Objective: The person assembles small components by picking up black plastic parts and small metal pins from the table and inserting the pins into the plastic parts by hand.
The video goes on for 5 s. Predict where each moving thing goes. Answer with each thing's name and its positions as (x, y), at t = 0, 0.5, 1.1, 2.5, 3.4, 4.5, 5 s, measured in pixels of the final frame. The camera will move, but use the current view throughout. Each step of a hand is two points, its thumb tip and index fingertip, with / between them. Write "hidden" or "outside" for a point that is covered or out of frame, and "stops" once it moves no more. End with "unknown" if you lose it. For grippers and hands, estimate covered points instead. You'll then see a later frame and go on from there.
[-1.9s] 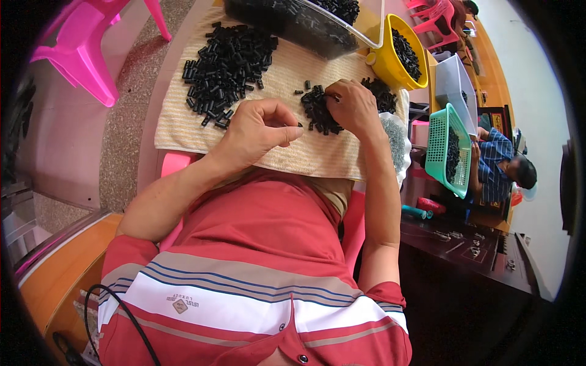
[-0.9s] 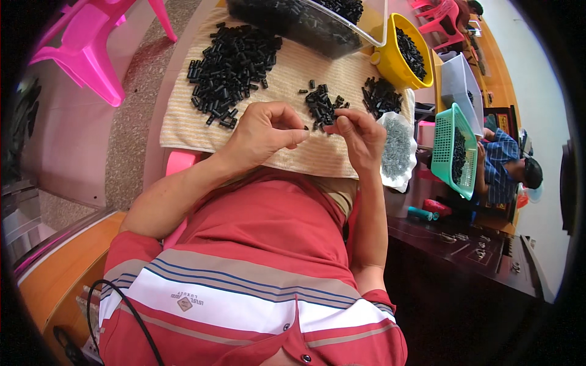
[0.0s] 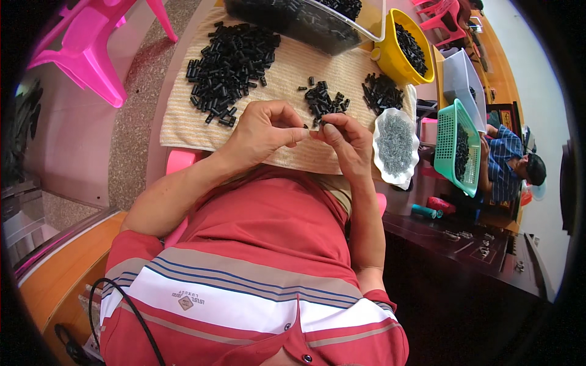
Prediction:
small black plastic part: (306, 126) (305, 126) (304, 126) (306, 143) (309, 136) (306, 134) hidden
small black plastic sleeve: (322, 124) (324, 122) (322, 125) (312, 144) (313, 136) (308, 136) hidden
left hand: (304, 133)/(300, 130) (304, 132)/(300, 130) (304, 133)/(300, 129) (305, 146)/(302, 140) (307, 142)/(305, 136) (303, 140)/(299, 131) (310, 134)/(305, 129)
right hand: (326, 127)/(322, 119) (326, 126)/(323, 118) (323, 129)/(321, 119) (311, 150)/(312, 145) (316, 137)/(314, 133) (299, 141)/(309, 127) (320, 130)/(334, 116)

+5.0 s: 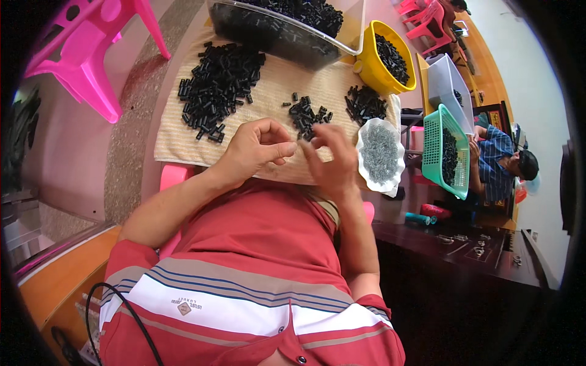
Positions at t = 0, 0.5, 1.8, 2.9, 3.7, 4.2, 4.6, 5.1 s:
left hand: (294, 148)/(289, 143) (286, 140)/(283, 140) (274, 131)/(272, 122) (246, 107)/(246, 105) (248, 106)/(250, 101) (263, 115)/(267, 110) (269, 125)/(272, 117) (275, 131)/(277, 124)
right hand: (304, 143)/(316, 129) (406, 65)/(419, 59) (305, 115)/(306, 106) (345, 156)/(348, 149) (364, 161)/(367, 154) (371, 154)/(374, 146) (368, 151)/(369, 146) (369, 158)/(369, 151)

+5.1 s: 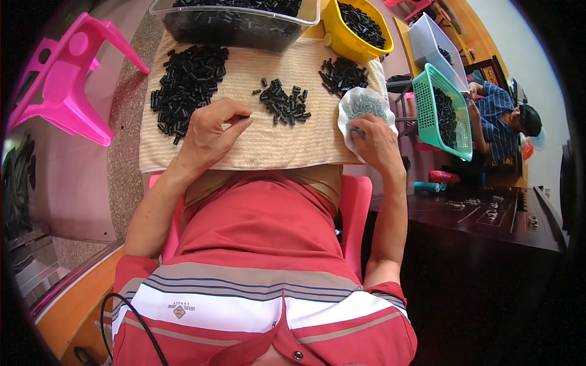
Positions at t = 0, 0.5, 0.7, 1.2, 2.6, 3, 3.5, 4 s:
small metal pin: hidden hidden hidden hidden (358, 123) (368, 123) (370, 127) (367, 129)
left hand: (247, 120)/(248, 113) (250, 127)/(250, 119) (252, 128)/(252, 121) (255, 131)/(255, 125) (297, 141)/(297, 141) (366, 125)/(363, 125) (367, 125)/(364, 126) (367, 130)/(362, 128)
right hand: (357, 131)/(355, 123) (356, 130)/(356, 128) (354, 128)/(353, 127) (354, 129)/(352, 125) (361, 130)/(360, 123) (366, 131)/(366, 123) (367, 135)/(369, 128) (372, 130)/(366, 131)

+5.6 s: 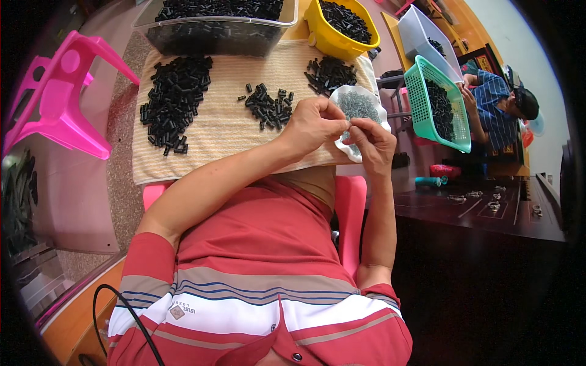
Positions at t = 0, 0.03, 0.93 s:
small metal pin: (350, 123) (350, 123) (328, 133)
left hand: (348, 124)/(344, 123) (348, 124)/(344, 123) (317, 130)/(317, 124)
right hand: (353, 128)/(349, 121) (352, 128)/(349, 121) (335, 132)/(332, 128)

